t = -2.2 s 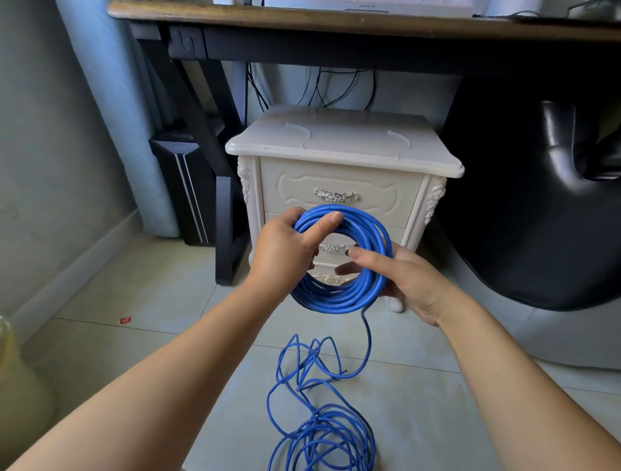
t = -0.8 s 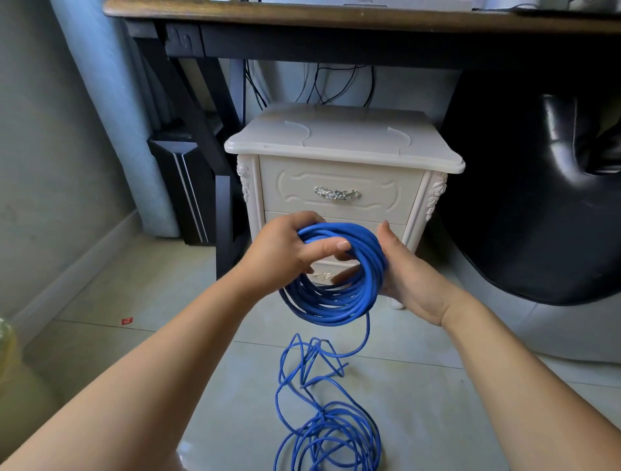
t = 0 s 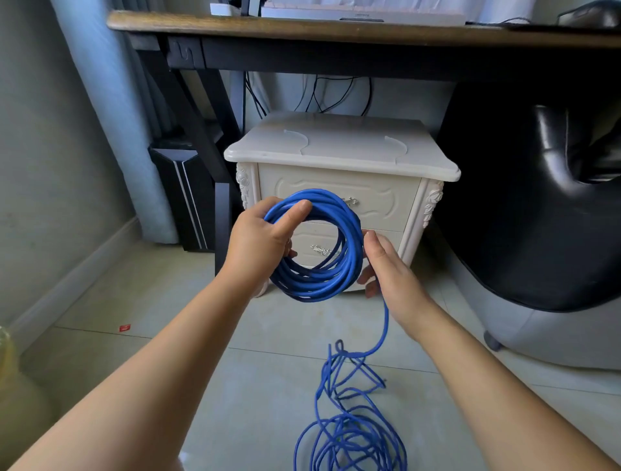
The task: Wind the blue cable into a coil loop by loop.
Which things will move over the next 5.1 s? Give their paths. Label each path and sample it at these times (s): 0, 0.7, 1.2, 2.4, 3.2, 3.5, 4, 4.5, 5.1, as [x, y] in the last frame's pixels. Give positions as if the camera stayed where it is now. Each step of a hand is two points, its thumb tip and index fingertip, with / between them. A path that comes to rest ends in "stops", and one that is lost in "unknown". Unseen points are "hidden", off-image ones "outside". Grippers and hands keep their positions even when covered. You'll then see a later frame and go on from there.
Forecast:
blue cable: [318, 286] [355, 287] [347, 322] [355, 308] [336, 294] [328, 280] [357, 309] [347, 328] [364, 296]
left hand: [304, 204]/[300, 220] [334, 223]/[337, 238] [336, 276]/[345, 248] [340, 257]/[330, 217] [320, 232]/[314, 228] [307, 227]/[302, 224] [347, 254]/[331, 222] [337, 257]/[333, 254] [319, 207]/[346, 238]
right hand: [361, 232]/[349, 232] [369, 244]/[376, 232] [348, 284]/[341, 264] [374, 268]/[369, 252] [389, 204]/[344, 254] [350, 236]/[347, 242] [376, 255]/[367, 230] [344, 269]/[346, 237] [380, 240]/[380, 230]

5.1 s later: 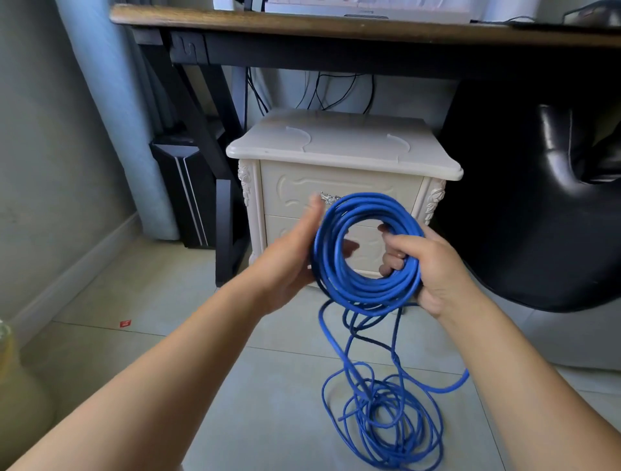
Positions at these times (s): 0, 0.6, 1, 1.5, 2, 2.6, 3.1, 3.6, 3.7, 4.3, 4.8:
blue cable: [367, 293] [395, 263] [407, 259] [391, 274] [360, 304] [340, 311] [341, 301] [340, 286] [341, 285] [332, 284] [334, 301]
left hand: [323, 205]/[349, 235] [368, 304]/[395, 300] [355, 296]/[387, 257] [333, 245]/[327, 245] [353, 275]/[343, 226] [321, 261]/[320, 265] [332, 263]/[329, 259] [327, 252]/[331, 240] [329, 251]/[331, 241] [310, 237]/[311, 222] [313, 247]/[317, 237]
right hand: [383, 238]/[383, 228] [409, 234]/[421, 235] [418, 229]/[426, 228] [416, 239]/[419, 228] [379, 258]/[376, 245] [341, 257]/[357, 248] [365, 243]/[363, 268] [378, 248]/[370, 262] [377, 249]/[366, 263] [395, 203]/[388, 205] [354, 232]/[344, 253]

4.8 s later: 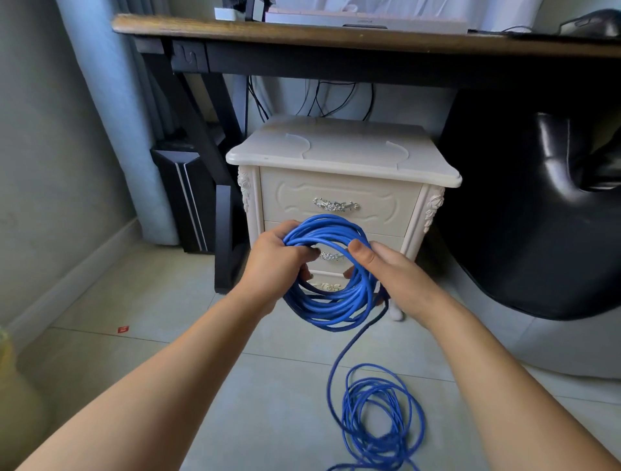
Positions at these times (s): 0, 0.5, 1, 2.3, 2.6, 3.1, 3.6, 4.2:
blue cable: [332, 309] [341, 290] [349, 313] [350, 296] [343, 315] [332, 305] [342, 294] [343, 317]
left hand: [311, 254]/[315, 244] [323, 248]/[317, 238] [344, 281]/[345, 218] [340, 259]/[328, 232] [333, 286]/[343, 229] [316, 250]/[312, 243] [332, 254]/[324, 249] [330, 281]/[339, 236]
right hand: [352, 240]/[342, 260] [348, 265]/[355, 249] [365, 279]/[354, 259] [368, 259]/[371, 239] [357, 281]/[338, 250] [334, 268]/[355, 226] [349, 265]/[361, 257] [354, 280]/[350, 269]

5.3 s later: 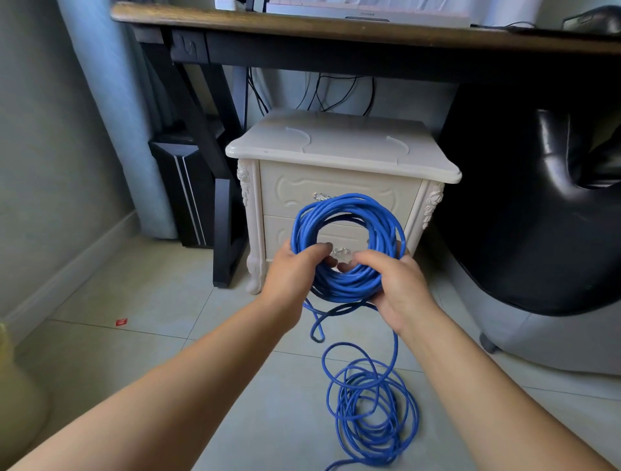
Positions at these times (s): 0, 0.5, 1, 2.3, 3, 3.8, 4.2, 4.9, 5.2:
blue cable: [346, 286] [346, 314] [342, 306] [382, 301] [370, 319] [325, 277] [314, 284] [324, 288] [346, 293]
left hand: [330, 245]/[327, 247] [342, 272]/[339, 214] [326, 244]/[325, 236] [307, 260]/[313, 245] [337, 253]/[358, 261] [300, 229]/[291, 234] [297, 231]/[291, 227] [308, 231]/[304, 230] [333, 255]/[328, 254]
right hand: [350, 259]/[357, 246] [361, 276]/[352, 252] [344, 268]/[354, 253] [399, 265]/[395, 250] [388, 267]/[388, 262] [388, 231]/[378, 231] [402, 231]/[398, 244] [330, 256]/[339, 247] [360, 273]/[367, 248]

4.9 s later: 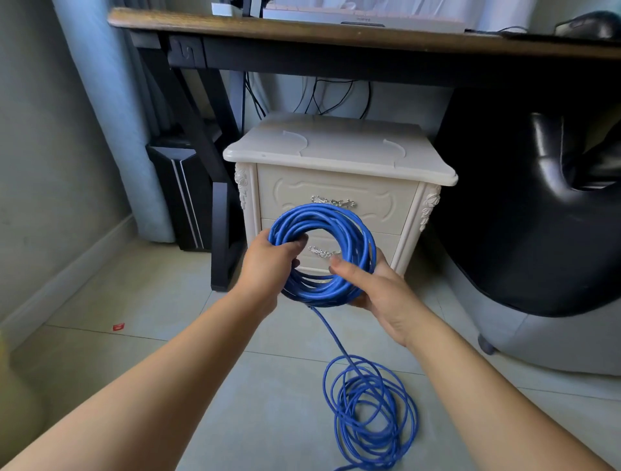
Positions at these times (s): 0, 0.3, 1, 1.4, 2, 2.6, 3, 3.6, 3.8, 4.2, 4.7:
blue cable: [322, 291] [345, 296] [340, 321] [331, 301] [348, 329] [341, 310] [330, 291] [353, 284] [349, 294] [353, 305] [348, 294]
left hand: [306, 235]/[302, 233] [332, 258]/[327, 257] [326, 254]/[325, 250] [307, 242]/[304, 239] [346, 287]/[359, 230] [316, 241]/[313, 242] [307, 238]/[306, 237] [344, 252]/[330, 232] [339, 261]/[322, 213] [343, 280]/[343, 246] [334, 249]/[332, 248]
right hand: [328, 260]/[337, 250] [359, 276]/[365, 251] [340, 254]/[346, 245] [330, 270]/[341, 257] [359, 294]/[346, 268] [350, 276]/[367, 249] [344, 255]/[360, 254] [365, 264]/[373, 244] [364, 274]/[366, 248] [371, 274]/[366, 257] [357, 252]/[373, 236]

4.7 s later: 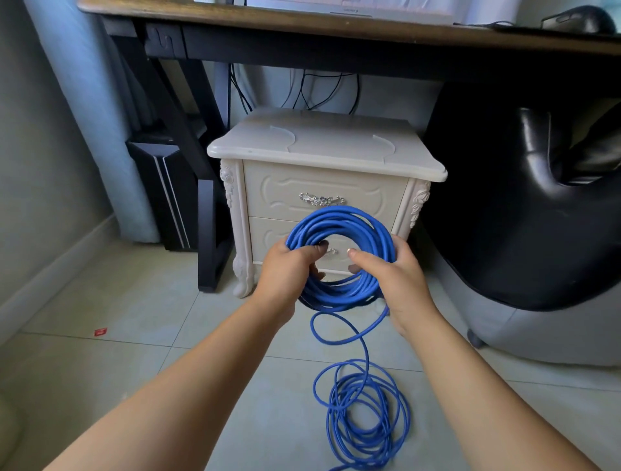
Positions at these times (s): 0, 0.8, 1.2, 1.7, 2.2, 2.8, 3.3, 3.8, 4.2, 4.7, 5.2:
blue cable: [338, 294] [343, 318] [338, 325] [330, 288] [346, 309] [333, 320] [325, 290] [344, 290] [326, 311] [318, 297] [339, 289]
left hand: [323, 248]/[321, 247] [336, 277]/[332, 216] [326, 270]/[326, 262] [311, 241]/[306, 235] [337, 263]/[319, 211] [316, 256]/[316, 250] [297, 243]/[297, 238] [337, 261]/[322, 228] [320, 270]/[325, 251] [298, 242]/[294, 236] [329, 260]/[324, 256]
right hand: [347, 251]/[363, 234] [357, 275]/[349, 235] [338, 277]/[342, 240] [336, 257]/[349, 239] [362, 272]/[361, 252] [330, 270]/[346, 239] [325, 262]/[344, 245] [363, 269]/[369, 251] [344, 277]/[334, 252] [318, 268]/[335, 245] [350, 275]/[357, 253]

